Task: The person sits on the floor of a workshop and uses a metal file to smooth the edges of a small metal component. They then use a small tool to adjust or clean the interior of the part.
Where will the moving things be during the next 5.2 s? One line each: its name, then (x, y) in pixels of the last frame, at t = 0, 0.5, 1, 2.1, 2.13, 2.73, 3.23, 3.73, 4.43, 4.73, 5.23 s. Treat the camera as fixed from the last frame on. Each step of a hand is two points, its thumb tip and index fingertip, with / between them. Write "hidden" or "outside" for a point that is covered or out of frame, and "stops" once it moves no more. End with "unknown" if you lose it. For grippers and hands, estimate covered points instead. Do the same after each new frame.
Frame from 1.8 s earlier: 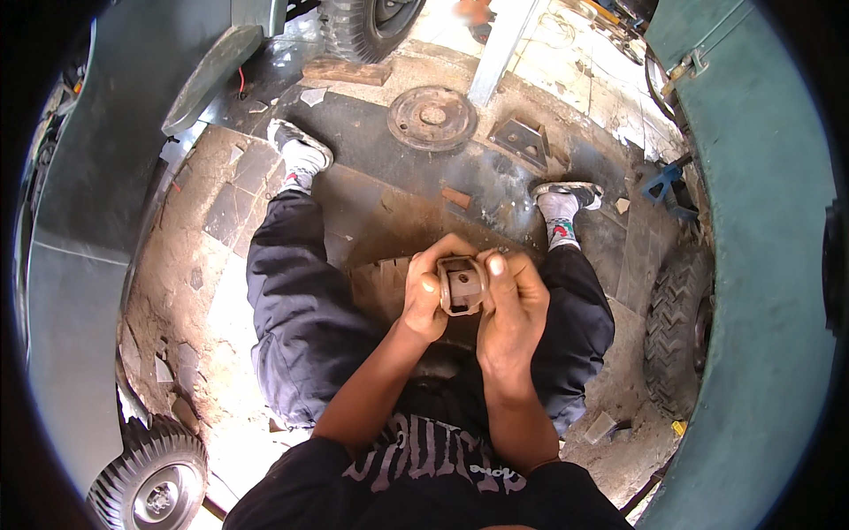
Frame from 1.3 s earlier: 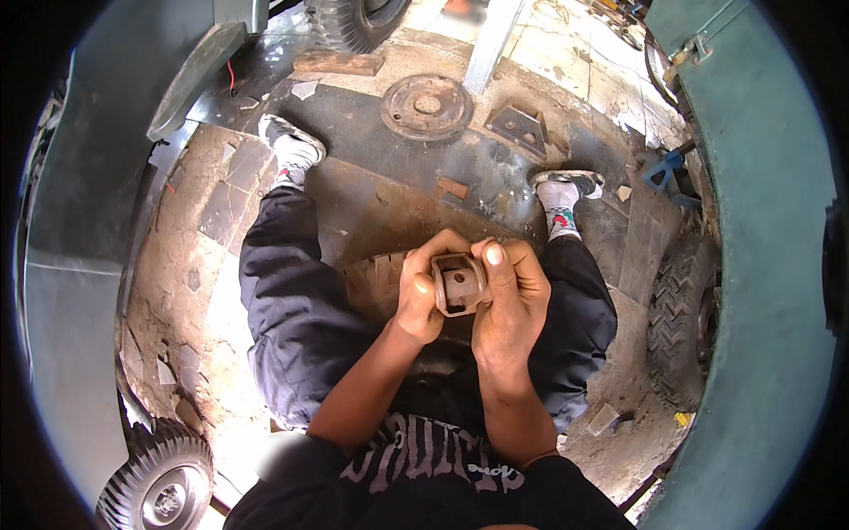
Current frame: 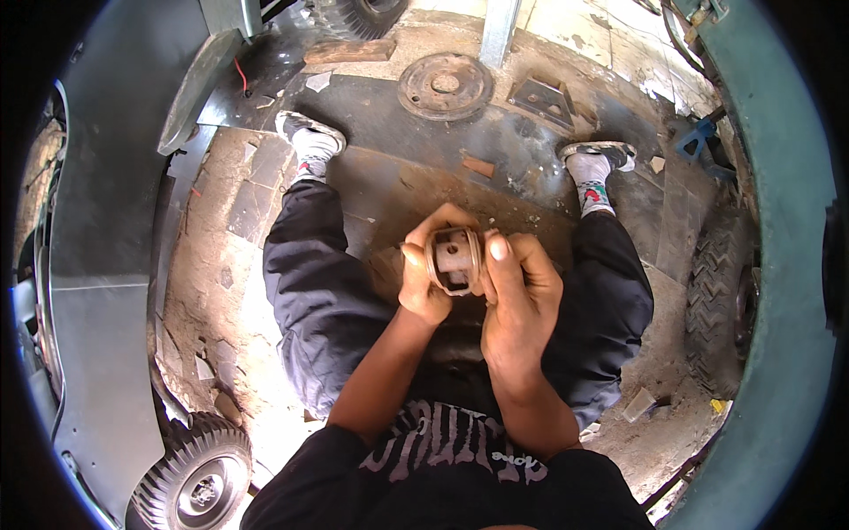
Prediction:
small rusty metal bracket with cylinder: (454, 258) (414, 261) (388, 275) (394, 295) (394, 296) (398, 298) (418, 316) (414, 316) (422, 320) stops
folded brown sandpaper: (486, 278) (467, 284) (447, 283) (429, 296) (428, 297) (435, 290) (485, 312) (478, 309) (468, 304) (469, 306) (469, 315)
left hand: (403, 255)/(478, 228) (350, 231)/(436, 230) (305, 221)/(383, 245) (291, 220)/(368, 269) (290, 220)/(367, 269) (309, 212)/(369, 270) (345, 228)/(390, 289) (344, 225)/(384, 286) (349, 233)/(390, 292) stops
right hand: (500, 240)/(490, 269) (479, 277)/(468, 284) (447, 289)/(447, 282) (421, 302)/(430, 288) (421, 303)/(430, 288) (422, 295)/(437, 287) (433, 288)/(455, 297) (430, 294)/(450, 300) (472, 309)/(469, 288) (469, 314)/(471, 286) (446, 315)/(466, 300)

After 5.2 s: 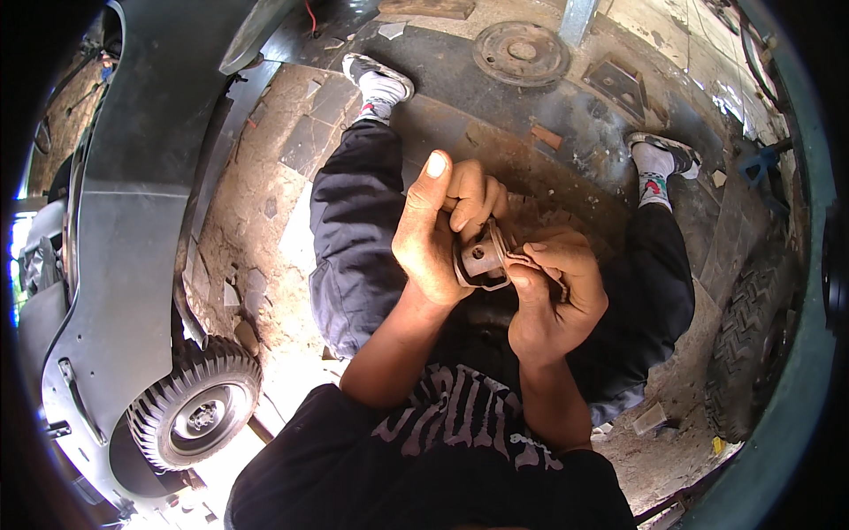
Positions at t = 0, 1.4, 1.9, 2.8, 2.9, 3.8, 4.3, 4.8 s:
small rusty metal bracket with cylinder: (483, 257) (488, 213) (507, 208) (503, 205) (503, 206) (493, 200) (515, 211) (519, 213)
folded brown sandpaper: (528, 264) (566, 234) (578, 218) (566, 242) (564, 241) (569, 238) (580, 249) (574, 254)
left hand: (422, 151)/(449, 223) (533, 221)/(517, 195) (566, 235)/(560, 209) (554, 222)/(543, 198) (552, 221)/(540, 198) (554, 216)/(538, 197) (571, 232)/(558, 206) (575, 240)/(561, 208)
right hand: (504, 259)/(528, 246) (583, 226)/(576, 211) (593, 216)/(586, 203) (597, 220)/(581, 200) (593, 223)/(576, 203) (581, 239)/(571, 218) (611, 236)/(581, 220) (599, 242)/(577, 220)

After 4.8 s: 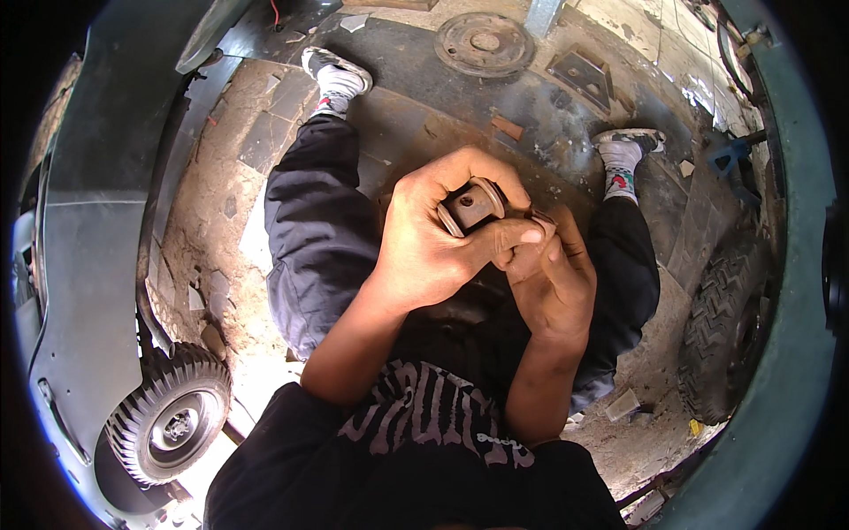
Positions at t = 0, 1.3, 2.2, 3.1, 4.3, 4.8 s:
small rusty metal bracket with cylinder: (470, 208) (515, 238) (530, 263) (527, 284) (523, 258) (519, 255)
folded brown sandpaper: (531, 249) (556, 257) (585, 267) (552, 273) (556, 258) (550, 255)
left hand: (531, 234)/(514, 201) (502, 211)/(522, 207) (526, 221)/(529, 228) (534, 252)/(519, 253) (536, 180)/(520, 243) (531, 177)/(513, 240)
right hand: (557, 235)/(533, 213) (561, 277)/(562, 234) (548, 276)/(575, 248) (555, 265)/(569, 239) (543, 261)/(562, 258) (538, 263)/(555, 262)

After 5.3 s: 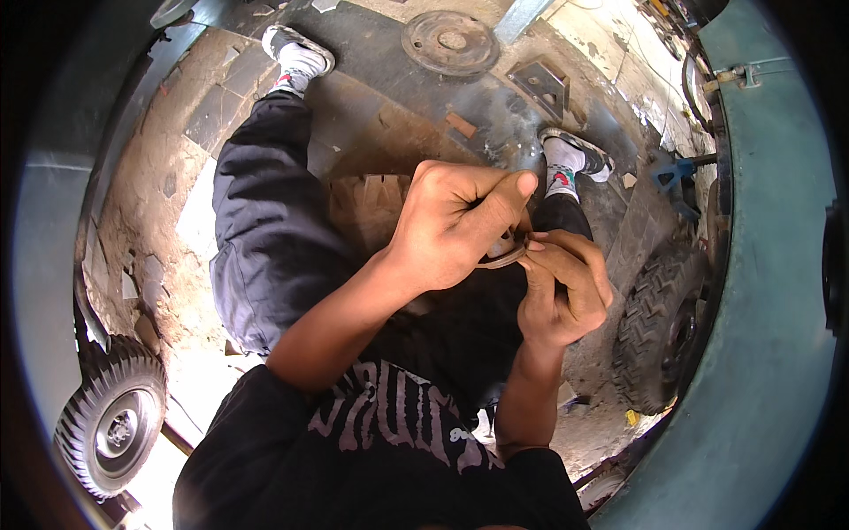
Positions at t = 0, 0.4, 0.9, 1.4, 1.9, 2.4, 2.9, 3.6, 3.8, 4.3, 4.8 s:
small rusty metal bracket with cylinder: (504, 246) (473, 241) (461, 245) (497, 245) (527, 253) (503, 232) (482, 214) (424, 213) (416, 216) (448, 207) (464, 214)
folded brown sandpaper: (528, 246) (498, 237) (491, 245) (522, 241) (545, 248) (549, 241) (523, 242) (484, 244) (472, 257) (486, 254) (516, 238)
left hand: (522, 178)/(503, 230) (491, 171)/(482, 216) (476, 171)/(457, 208) (522, 181)/(494, 210) (549, 196)/(511, 213) (522, 168)/(488, 197) (494, 142)/(472, 178) (410, 130)/(415, 161) (409, 135)/(410, 166) (448, 130)/(437, 156) (468, 131)/(447, 163)
right hand: (518, 246)/(533, 244) (485, 245)/(507, 239) (466, 256)/(498, 245) (498, 260)/(519, 247) (533, 257)/(554, 250) (532, 249)/(552, 236) (478, 249)/(501, 235) (455, 223)/(483, 211) (452, 230)/(484, 217) (460, 228)/(492, 219) (485, 213)/(511, 207)

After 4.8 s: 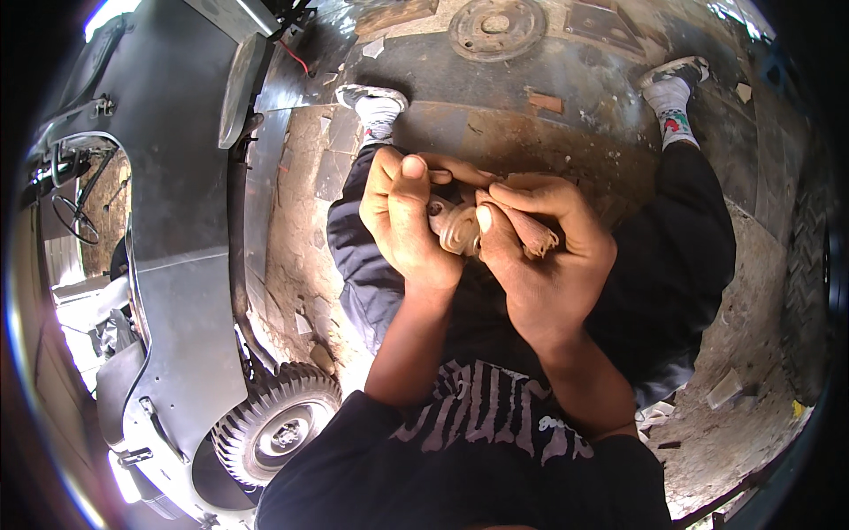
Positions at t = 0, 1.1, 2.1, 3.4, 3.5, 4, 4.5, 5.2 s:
small rusty metal bracket with cylinder: (454, 224) (438, 214) (437, 219) (463, 192) (478, 190) (472, 198) (478, 197) (526, 178)
folded brown sandpaper: (527, 229) (505, 232) (497, 245) (555, 215) (516, 216) (503, 195) (565, 214) (591, 200)
left hand: (403, 152)/(425, 181) (391, 149)/(414, 176) (417, 145)/(425, 181) (428, 149)/(488, 163) (439, 151)/(493, 162) (437, 158)/(489, 170) (444, 157)/(499, 173) (506, 131)/(547, 159)
right hand: (481, 214)/(501, 198) (476, 215)/(479, 200) (466, 215)/(465, 208) (551, 228)/(560, 185) (520, 225)/(521, 199) (514, 217)/(517, 196) (545, 221)/(565, 204) (568, 197)/(577, 182)

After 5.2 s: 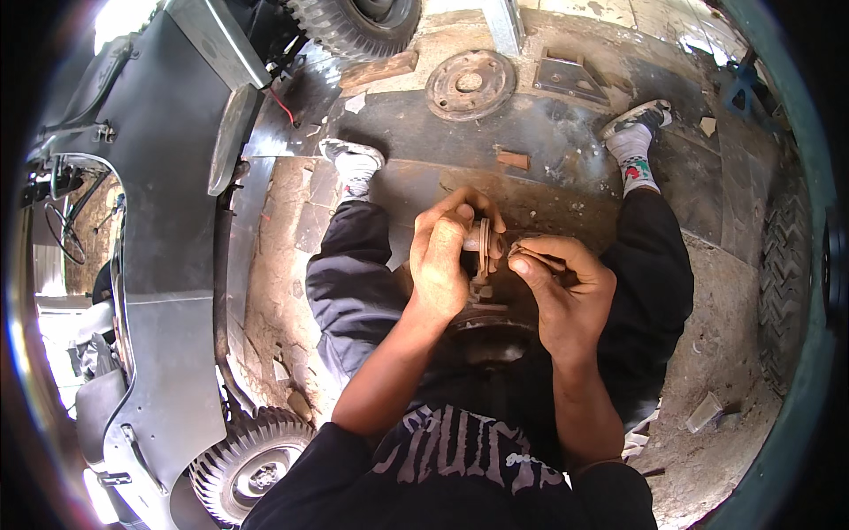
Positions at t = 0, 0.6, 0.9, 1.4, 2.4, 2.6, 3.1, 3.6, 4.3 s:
small rusty metal bracket with cylinder: (479, 244) (480, 271) (480, 271) (482, 271) (470, 273) (468, 273) (446, 291) (415, 289) (410, 290)
folded brown sandpaper: (539, 260) (524, 289) (525, 304) (518, 288) (496, 295) (515, 294) (481, 304) (462, 305) (463, 291)
left hand: (460, 205)/(499, 225) (462, 238)/(494, 248) (464, 237)/(498, 246) (468, 243)/(498, 249) (450, 242)/(484, 251) (453, 241)/(485, 246) (421, 256)/(460, 255) (379, 257)/(425, 255) (375, 270)/(420, 261)
right hand: (518, 258)/(526, 244) (508, 301)/(515, 276) (492, 295)/(514, 282) (491, 294)/(512, 272) (486, 301)/(503, 288) (496, 302)/(517, 289) (485, 320)/(491, 300) (460, 321)/(472, 298) (468, 299)/(475, 286)

